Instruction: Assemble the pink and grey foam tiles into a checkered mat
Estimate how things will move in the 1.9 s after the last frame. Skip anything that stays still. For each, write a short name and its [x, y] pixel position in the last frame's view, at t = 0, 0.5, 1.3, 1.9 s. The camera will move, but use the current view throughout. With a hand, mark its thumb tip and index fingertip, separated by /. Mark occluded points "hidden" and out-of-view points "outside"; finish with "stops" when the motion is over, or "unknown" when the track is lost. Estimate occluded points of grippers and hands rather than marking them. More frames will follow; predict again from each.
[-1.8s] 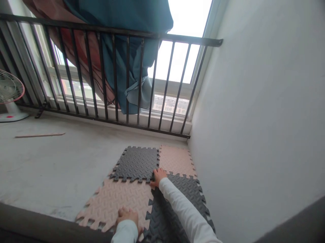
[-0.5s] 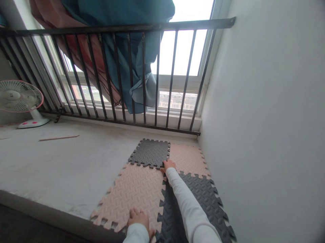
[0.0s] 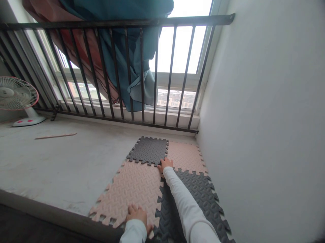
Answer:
right hand: [157, 165]/[160, 162] [157, 166]/[162, 160] [145, 171]/[152, 162] [134, 170]/[141, 161]

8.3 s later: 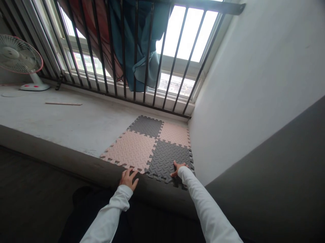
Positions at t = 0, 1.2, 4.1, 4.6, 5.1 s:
pink foam tile: [131, 150] [131, 150] hidden hidden [108, 142]
grey foam tile: [146, 126] [146, 126] [113, 148] [121, 146] [133, 153]
right hand: [169, 178]/[176, 162] [170, 178]/[174, 160] [127, 167]/[128, 162] [132, 163]/[132, 159] [144, 165]/[145, 160]

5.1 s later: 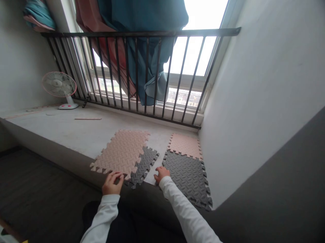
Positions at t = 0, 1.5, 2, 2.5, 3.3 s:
pink foam tile: [122, 153] [131, 161] [131, 162] [131, 161] [128, 162]
left hand: [122, 176]/[123, 176] [127, 180]/[129, 180] [128, 181]/[130, 180] [128, 182]/[128, 181] [128, 182]/[125, 182]

